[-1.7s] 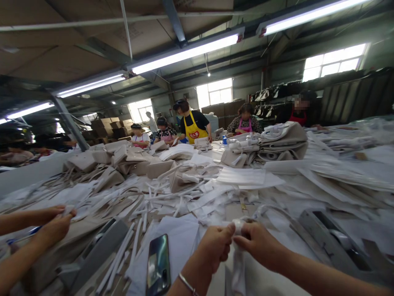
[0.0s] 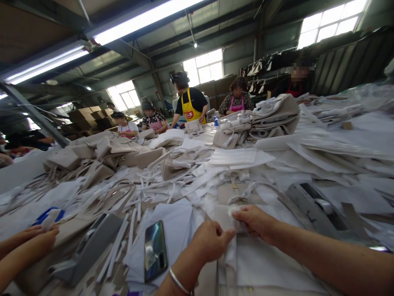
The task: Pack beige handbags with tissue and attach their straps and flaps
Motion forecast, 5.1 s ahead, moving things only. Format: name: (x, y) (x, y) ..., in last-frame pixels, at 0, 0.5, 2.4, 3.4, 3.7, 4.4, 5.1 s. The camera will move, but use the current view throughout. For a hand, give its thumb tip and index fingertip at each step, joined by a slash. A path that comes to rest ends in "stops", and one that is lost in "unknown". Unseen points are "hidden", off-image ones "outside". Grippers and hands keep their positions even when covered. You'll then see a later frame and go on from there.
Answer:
beige handbag with white padding: (255, 251) (260, 256) (262, 261) (255, 266) (245, 256) (242, 252) (242, 252)
left hand: (231, 230)/(224, 244) (232, 244)/(222, 245) (242, 282)/(243, 282) (249, 287)/(246, 284) (246, 280)/(240, 272) (241, 270)/(239, 267) (242, 271)/(239, 270)
right hand: (231, 214)/(239, 218) (234, 210)/(242, 215) (260, 286)/(253, 279) (206, 236)/(205, 230) (209, 234)/(204, 228) (207, 223)/(207, 221) (210, 222)/(210, 224)

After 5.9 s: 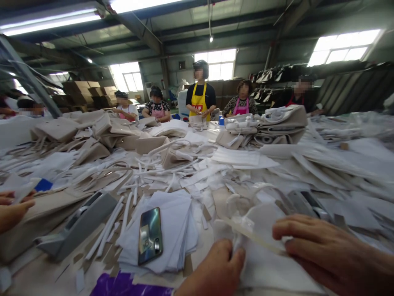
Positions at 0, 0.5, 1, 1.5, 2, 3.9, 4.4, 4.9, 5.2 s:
beige handbag with white padding: (265, 255) (285, 295) (278, 291) (280, 285) (275, 282) (274, 248) (286, 275) (279, 267) (271, 269)
beige bag strap: hidden hidden hidden hidden hidden (239, 241) (246, 229) (252, 218) (217, 216)
short cardboard strip: (252, 236) (242, 245) (252, 264) (256, 254) hidden hidden hidden hidden hidden
left hand: (243, 248)/(241, 265) (255, 259)/(257, 276) (251, 266)/(247, 282) (248, 253)/(246, 274) (251, 255)/(255, 276) (248, 253)/(249, 262) (249, 251)/(248, 265) (247, 253)/(246, 264) (243, 255)/(242, 275)
right hand: (300, 253)/(283, 255) (262, 266)/(260, 263) (279, 270)/(262, 264) (272, 260)/(279, 278) (245, 252)/(252, 268) outside unknown

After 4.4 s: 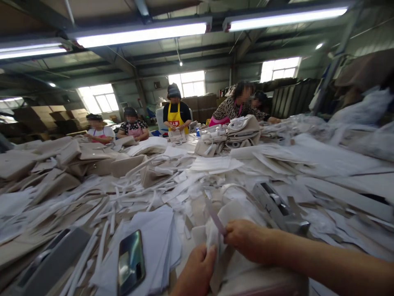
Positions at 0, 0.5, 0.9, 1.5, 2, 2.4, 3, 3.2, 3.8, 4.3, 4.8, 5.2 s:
beige handbag with white padding: (246, 255) (241, 251) (233, 254) (233, 248) (248, 260) (249, 265) (244, 263) (236, 262) (237, 256) (237, 262) stops
beige bag strap: (213, 225) (218, 215) (189, 221) (213, 231) (234, 241) (231, 248) (240, 263) (235, 264) (222, 266) (225, 251) (219, 254) (214, 256)
left hand: (216, 244)/(221, 259) (216, 246)/(219, 258) (212, 248)/(214, 268) (212, 246)/(218, 261) (215, 244)/(219, 256) (211, 241)/(217, 257) (212, 246)/(216, 256) (211, 248)/(218, 256) (213, 250)/(213, 263) (212, 254)/(214, 262) (211, 253)/(209, 268) (213, 252)/(210, 268)

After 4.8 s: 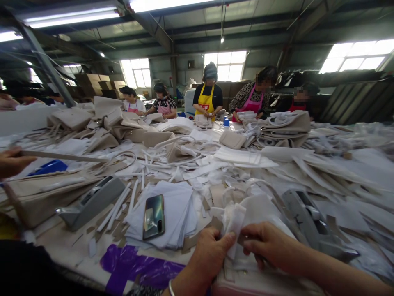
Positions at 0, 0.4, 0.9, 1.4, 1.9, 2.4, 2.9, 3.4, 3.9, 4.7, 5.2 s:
beige handbag with white padding: (262, 255) (264, 258) (261, 254) (261, 253) (260, 254) (259, 255) (261, 253) (261, 257) (262, 259) (270, 252) hidden
beige bag strap: (243, 241) (238, 241) (227, 238) (226, 236) (226, 237) (225, 236) (226, 236) (228, 238) (228, 237) (235, 228) hidden
left hand: (233, 236)/(227, 248) (236, 236)/(229, 248) (240, 244)/(242, 247) (240, 241)/(243, 250) (238, 245)/(238, 253) (239, 236)/(231, 250) (238, 240)/(236, 250) (243, 244)/(235, 254) (240, 246)/(236, 255) (235, 233)/(234, 243) unknown
right hand: (246, 248)/(239, 247) (244, 245)/(240, 251) (232, 232)/(238, 238) (230, 226)/(229, 230) (231, 228)/(234, 233) (233, 233)/(237, 238) (231, 233)/(231, 235) (237, 239)/(231, 238) (242, 247)/(232, 244) (345, 213)/(336, 207) (360, 240)/(356, 243)

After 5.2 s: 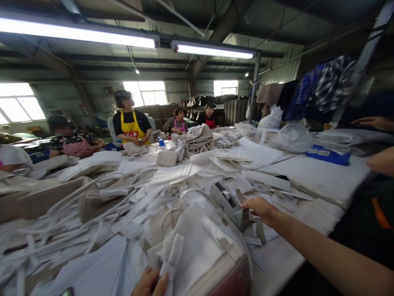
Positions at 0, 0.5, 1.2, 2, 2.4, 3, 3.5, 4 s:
beige handbag with white padding: hidden hidden (174, 295) (173, 292) (171, 295) (169, 289) (182, 274) (197, 259)
beige bag strap: hidden hidden (161, 276) (163, 275) (162, 273) (157, 274) (158, 267) (168, 263)
small white wrapping strip: hidden (252, 233) (167, 261) (165, 271) (164, 273) (156, 272) (157, 272) hidden
right hand: (244, 204)/(244, 207) (252, 228)/(258, 234) (162, 281)/(170, 284) unknown

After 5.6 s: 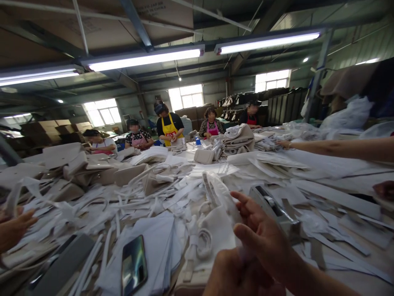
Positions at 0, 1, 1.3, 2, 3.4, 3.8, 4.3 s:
beige bag strap: (225, 206) (213, 224) (217, 218) (220, 216) (220, 224) (215, 225) (220, 225)
right hand: (237, 220)/(233, 194) (227, 248)/(228, 259) (231, 245)/(227, 252) (223, 244)/(228, 256) (227, 257)/(228, 264) (221, 256)/(222, 268) (221, 238)/(230, 248)

